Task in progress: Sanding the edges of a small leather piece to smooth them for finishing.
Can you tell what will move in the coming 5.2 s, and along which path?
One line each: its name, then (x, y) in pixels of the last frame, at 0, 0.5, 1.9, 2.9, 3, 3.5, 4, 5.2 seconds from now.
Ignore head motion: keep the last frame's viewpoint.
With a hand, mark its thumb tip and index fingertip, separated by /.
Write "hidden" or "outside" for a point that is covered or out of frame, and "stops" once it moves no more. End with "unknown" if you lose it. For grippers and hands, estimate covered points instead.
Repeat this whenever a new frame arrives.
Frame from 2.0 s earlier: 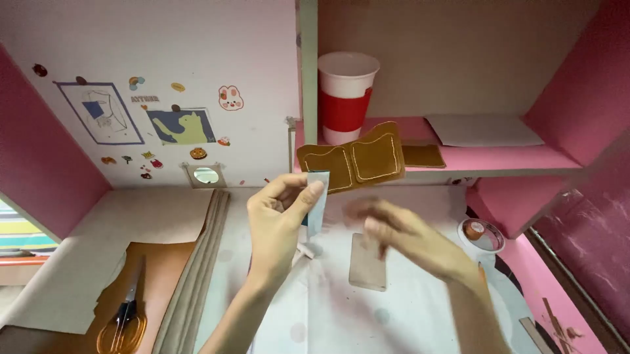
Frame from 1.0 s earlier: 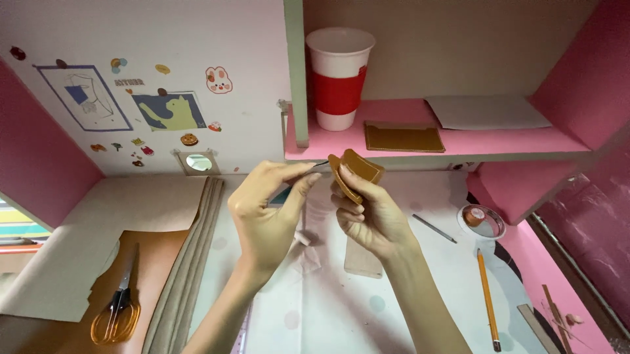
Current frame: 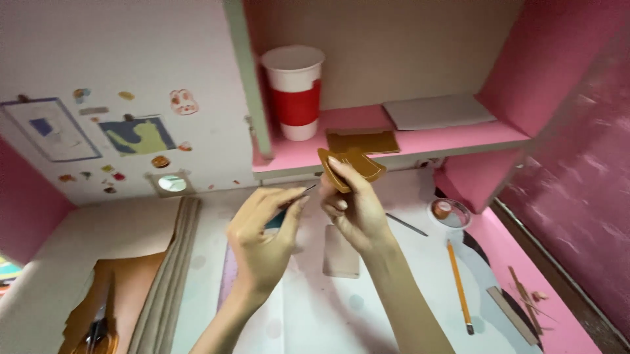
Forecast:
stitched brown leather wallet piece: (351, 166) (348, 168) (343, 170) (348, 176) (345, 176) (318, 190) (339, 206) (341, 211)
blue-grey sandpaper piece: (286, 208) (293, 206) (315, 211) (299, 211) (297, 205) (270, 199) (288, 199) (305, 199)
left hand: (302, 197)/(305, 192) (311, 190)/(312, 189) (315, 206)/(323, 205) (321, 200)/(319, 193) (317, 196)/(314, 191) (290, 195)/(292, 188) (306, 201)/(304, 191) (298, 195)/(307, 200)
right hand: (329, 161)/(342, 179) (320, 166)/(322, 181) (321, 162)/(329, 184) (317, 153)/(306, 185) (318, 165)/(305, 182) (312, 185)/(321, 149) (320, 190)/(323, 190) (325, 175)/(318, 179)

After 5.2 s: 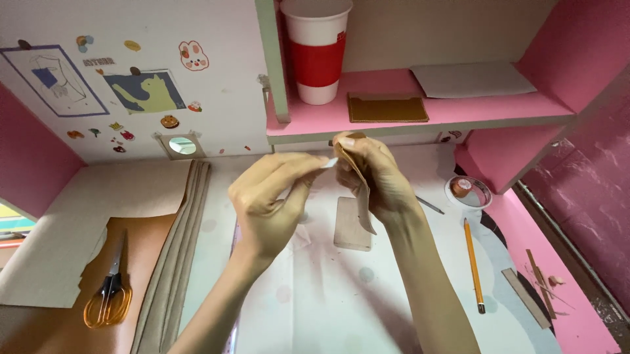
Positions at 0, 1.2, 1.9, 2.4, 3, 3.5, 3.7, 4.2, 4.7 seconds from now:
stitched brown leather wallet piece: (358, 183) (353, 186) (343, 171) (343, 178) (348, 174) (344, 177) (343, 172) (337, 177) (346, 171)
blue-grey sandpaper piece: (323, 166) (304, 163) (295, 155) (309, 164) (305, 173) (307, 163) (313, 165) (296, 154) (318, 156)
left hand: (315, 162)/(326, 167) (299, 154)/(298, 151) (302, 154)/(305, 143) (302, 158)/(323, 135) (306, 167)/(317, 154) (303, 162)/(315, 140) (314, 168)/(325, 150) (285, 161)/(291, 133) (309, 168)/(320, 136)
right hand: (343, 143)/(335, 148) (335, 136)/(328, 144) (334, 133)/(327, 149) (328, 137)/(330, 139) (331, 134)/(338, 134) (330, 135)/(336, 137) (341, 130)/(347, 133) (328, 138)/(337, 135) (351, 124)/(367, 131)

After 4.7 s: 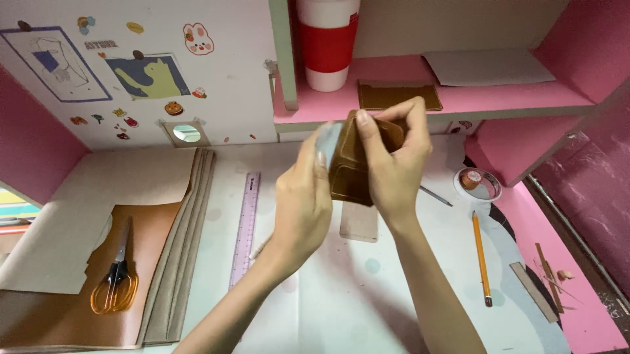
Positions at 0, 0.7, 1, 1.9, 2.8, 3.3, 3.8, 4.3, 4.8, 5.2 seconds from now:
stitched brown leather wallet piece: (354, 159) (343, 174) (360, 164) (401, 145) (367, 122) (366, 133) (355, 136) (372, 131) (410, 120) (382, 128)
blue-grey sandpaper piece: (326, 144) (319, 143) (342, 154) (366, 164) (305, 142) (329, 145) (320, 136) (319, 138) (330, 153) (327, 145)
left hand: (317, 155)/(328, 123) (314, 155)/(329, 126) (335, 170)/(350, 135) (347, 186)/(364, 155) (286, 142)/(303, 117) (320, 155)/(335, 128) (314, 149)/(328, 117) (308, 151)/(322, 123) (316, 158)/(338, 137) (318, 168)/(337, 154)
right hand: (361, 110)/(378, 118) (341, 125)/(359, 135) (378, 109)/(394, 121) (434, 97)/(449, 109) (352, 111)/(351, 114) (355, 123)/(352, 120) (337, 123)/(336, 123) (353, 120)/(360, 108) (398, 106)/(406, 103) (369, 116)/(368, 118)

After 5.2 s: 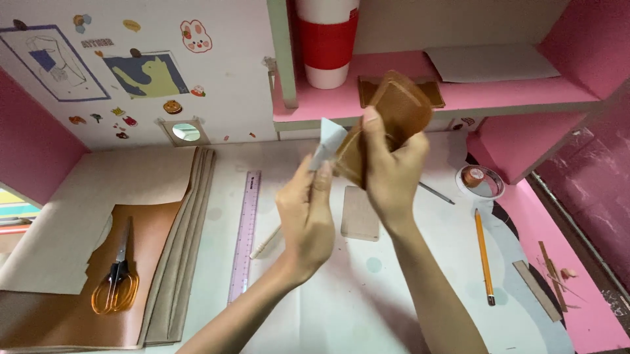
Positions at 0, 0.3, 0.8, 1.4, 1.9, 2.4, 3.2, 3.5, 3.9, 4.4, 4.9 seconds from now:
stitched brown leather wallet piece: (384, 126) (412, 120) (420, 117) (379, 129) (437, 110) (367, 113) (372, 148) (353, 152) (342, 161) (347, 169) (353, 172)
blue-grey sandpaper piece: (328, 144) (335, 150) (357, 163) (313, 136) (352, 154) (325, 142) (338, 167) (289, 122) (281, 115) (329, 134) (331, 125)
left hand: (318, 168)/(338, 153) (321, 171)/(334, 153) (340, 180)/(351, 156) (298, 156)/(308, 128) (331, 170)/(349, 153) (313, 145)/(332, 151) (317, 165)/(328, 183) (267, 134)/(279, 146) (263, 128)/(274, 115) (303, 146)/(334, 127) (308, 140)/(330, 122)
right hand: (370, 114)/(369, 115) (398, 105)/(413, 99) (402, 99)/(413, 96) (356, 118)/(366, 112) (447, 90)/(434, 117) (349, 117)/(368, 100) (368, 123)/(363, 127) (358, 126)/(350, 132) (343, 135)/(339, 143) (340, 136)/(338, 156) (348, 140)/(341, 156)

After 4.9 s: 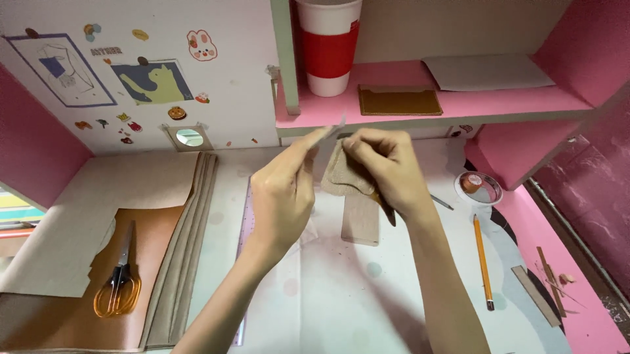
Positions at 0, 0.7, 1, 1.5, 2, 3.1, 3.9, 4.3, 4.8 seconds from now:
stitched brown leather wallet piece: (354, 177) (359, 168) (358, 175) (381, 144) (348, 183) (388, 153) (384, 155) (353, 180) (392, 152)
blue-grey sandpaper piece: (333, 132) (336, 140) (331, 129) (322, 139) (319, 134) (320, 142) (320, 141) (323, 135) (332, 150)
left hand: (310, 146)/(332, 128) (317, 152)/(335, 138) (310, 148)/(331, 130) (305, 153)/(318, 134) (297, 147)/(324, 128) (297, 148)/(317, 134) (299, 148)/(317, 132) (308, 146)/(327, 132) (312, 156)/(329, 144)
right hand: (349, 146)/(342, 162) (358, 128)/(351, 142) (351, 137)/(349, 156) (393, 105)/(387, 115) (340, 136)/(346, 149) (399, 113)/(402, 117) (389, 114)/(390, 117) (341, 138)/(346, 140) (398, 106)/(395, 113)

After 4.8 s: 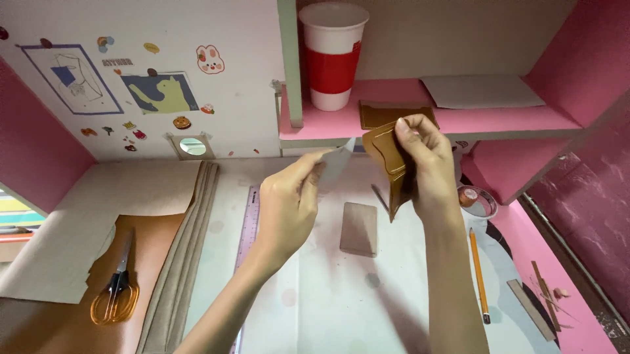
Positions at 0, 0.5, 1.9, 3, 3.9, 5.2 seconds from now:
stitched brown leather wallet piece: (393, 165) (368, 191) (344, 196) (364, 183) (348, 202) (380, 173)
blue-grey sandpaper piece: (336, 162) (337, 176) (329, 155) (353, 166) (353, 160) (343, 172)
left hand: (316, 167)/(333, 156) (329, 174)/(338, 186) (315, 160)/(327, 146) (336, 178)/(351, 163) (329, 174)/(347, 159) (336, 173)/(354, 167)
right hand: (399, 122)/(396, 129) (339, 165)/(345, 144) (337, 148)/(335, 154) (380, 131)/(372, 141) (360, 147)/(355, 151) (398, 123)/(394, 131)

